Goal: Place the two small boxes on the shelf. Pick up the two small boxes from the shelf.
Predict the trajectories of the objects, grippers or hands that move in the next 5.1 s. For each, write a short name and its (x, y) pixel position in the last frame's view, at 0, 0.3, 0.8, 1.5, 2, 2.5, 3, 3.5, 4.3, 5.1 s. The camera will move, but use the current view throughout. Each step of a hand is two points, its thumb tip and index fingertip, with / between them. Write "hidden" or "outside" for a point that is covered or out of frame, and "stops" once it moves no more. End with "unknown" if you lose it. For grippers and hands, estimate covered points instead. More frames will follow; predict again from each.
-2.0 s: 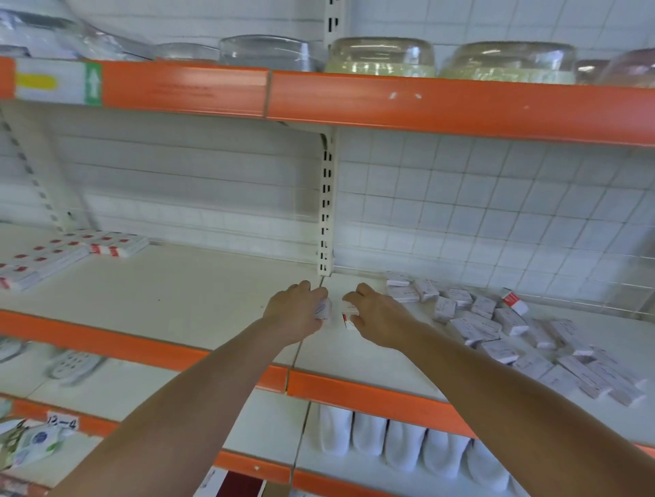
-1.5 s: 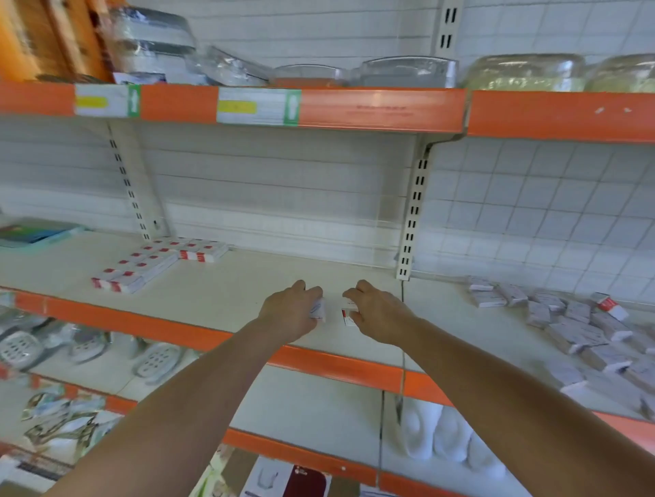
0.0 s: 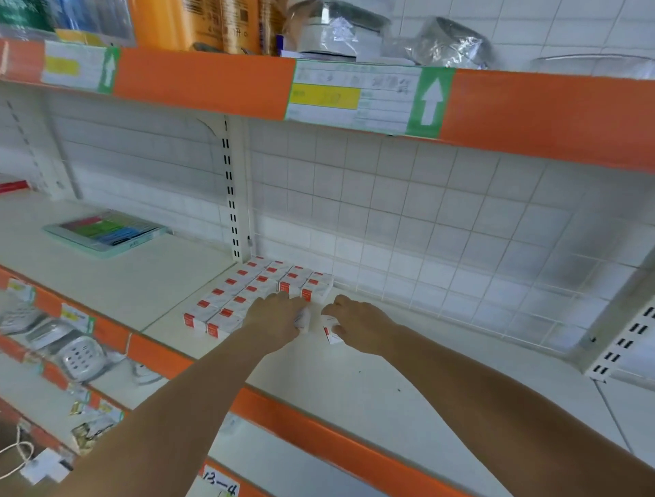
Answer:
small white and red box: (303, 320) (290, 302) (287, 307) (287, 303) (290, 299) (290, 300) (280, 297) (280, 297) hidden hidden
small white and red box: (332, 330) (310, 314) (295, 302) (300, 304) (296, 300) (295, 300) (296, 300) (298, 300) hidden hidden
left hand: (296, 318)/(302, 302) (280, 302)/(289, 291) (280, 303)/(292, 290) (280, 297)/(291, 285) (282, 290)/(292, 284) (287, 293)/(293, 286) (332, 316)/(343, 292) (419, 359)/(428, 334) outside/(654, 457) outside
right hand: (335, 322)/(323, 307) (315, 308)/(303, 293) (307, 312)/(302, 278) (310, 311)/(309, 292) (307, 300)/(308, 291) (307, 303)/(308, 287) (333, 329)/(356, 295) (423, 375)/(453, 340) outside outside

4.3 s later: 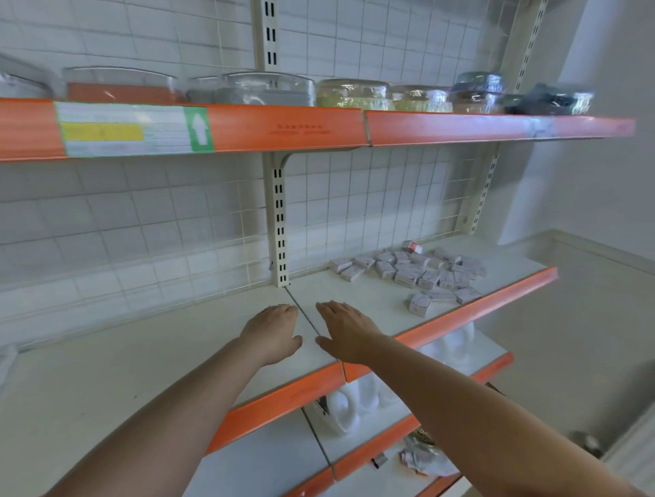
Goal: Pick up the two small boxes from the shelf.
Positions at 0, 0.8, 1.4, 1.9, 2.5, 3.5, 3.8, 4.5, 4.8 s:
small white and red box: (412, 247) (412, 247) (412, 247) (412, 247) (412, 247) (408, 247) (413, 249) (387, 272) (371, 279)
left hand: (302, 332)/(295, 310) (357, 293)/(352, 275) (383, 279)/(371, 270) (404, 269)/(390, 256) (406, 262)/(394, 257) (394, 262)/(384, 255) (401, 258)/(388, 249) (376, 276)/(359, 263) (356, 286)/(338, 270)
right hand: (316, 335)/(318, 301) (365, 297)/(370, 272) (400, 277)/(396, 256) (421, 269)/(413, 250) (430, 256)/(425, 240) (407, 247)/(402, 238) (412, 247)/(404, 236) (389, 271)/(375, 256) (373, 279)/(358, 263)

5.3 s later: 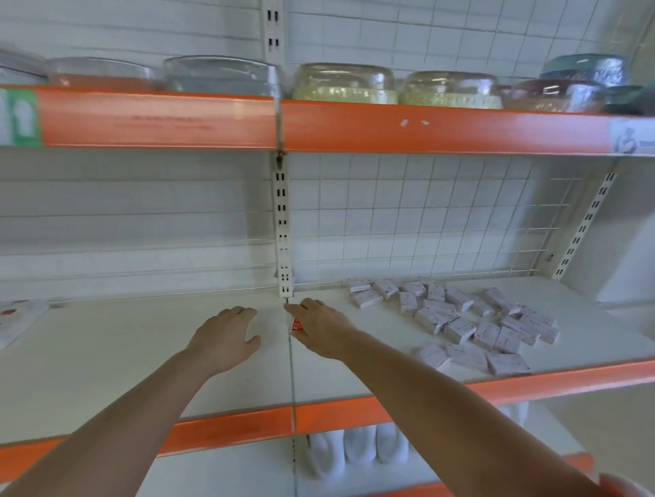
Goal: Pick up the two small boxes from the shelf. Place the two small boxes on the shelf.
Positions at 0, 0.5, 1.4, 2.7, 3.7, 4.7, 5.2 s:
small white and red box: (298, 325) (202, 338) (114, 337) outside outside outside outside
left hand: (261, 330)/(257, 301) (161, 346)/(165, 316) (75, 346)/(74, 319) outside outside outside outside
right hand: (292, 326)/(287, 299) (195, 340)/(194, 310) (104, 339)/(97, 315) outside outside outside outside/(23, 324)

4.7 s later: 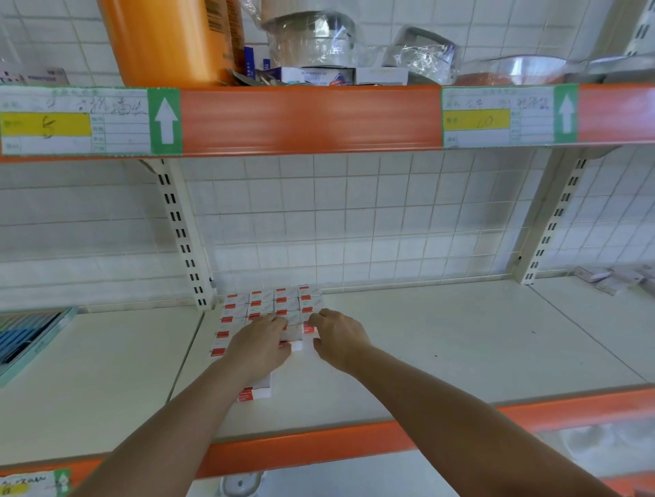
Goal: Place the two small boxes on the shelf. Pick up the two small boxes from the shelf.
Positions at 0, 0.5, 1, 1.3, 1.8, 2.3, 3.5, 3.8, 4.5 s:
left hand: (292, 338)/(293, 319) (362, 336)/(358, 305) (458, 348)/(449, 314) (516, 348)/(499, 315) (624, 354)/(593, 325) outside/(649, 315) outside outside outside
right hand: (317, 332)/(308, 318) (376, 346)/(381, 307) (483, 358)/(482, 315) (555, 358)/(545, 317) outside outside outside outside outside

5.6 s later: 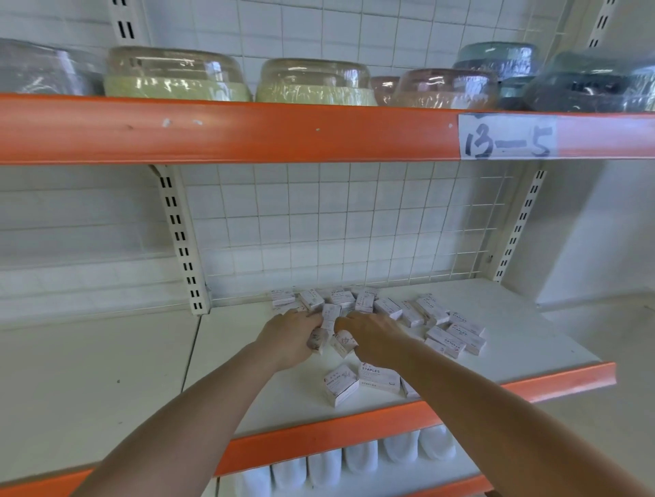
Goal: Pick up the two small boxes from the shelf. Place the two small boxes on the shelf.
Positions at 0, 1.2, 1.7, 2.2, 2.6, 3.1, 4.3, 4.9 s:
small white staples box: (318, 338) (51, 409) outside outside outside outside outside outside
small white staples box: (344, 342) (102, 401) outside outside outside outside outside outside
left hand: (314, 338)/(322, 319) (30, 416)/(46, 389) outside outside outside outside outside outside
right hand: (359, 341)/(333, 326) (115, 396)/(85, 384) outside outside outside outside outside outside

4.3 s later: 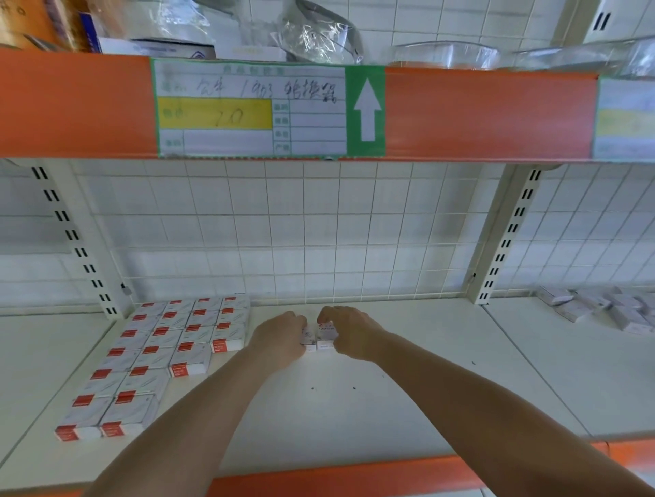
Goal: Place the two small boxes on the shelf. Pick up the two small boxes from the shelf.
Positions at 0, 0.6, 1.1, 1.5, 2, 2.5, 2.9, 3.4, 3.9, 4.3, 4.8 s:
small white staples box: (308, 338) (304, 321) (302, 308) (302, 308) (304, 305) (302, 306) (300, 307) (300, 307) (300, 307) hidden hidden
small white staples box: (326, 336) (324, 319) (323, 307) (323, 307) (325, 304) (326, 305) (327, 306) (327, 306) (327, 306) hidden hidden
left hand: (302, 337)/(304, 325) (292, 322)/(289, 311) (292, 322)/(290, 301) (290, 325)/(293, 301) (297, 328)/(293, 295) (348, 319)/(348, 302) (407, 334)/(405, 312) (512, 348)/(501, 326) (613, 361)/(594, 335) (651, 352)/(631, 332) outside/(642, 326)
right hand: (342, 337)/(321, 318) (344, 321)/(328, 313) (341, 322)/(328, 301) (344, 323)/(327, 300) (346, 323)/(330, 300) (381, 330)/(369, 311) (435, 346)/(421, 321) (543, 363)/(520, 336) (647, 378)/(614, 350) outside outside

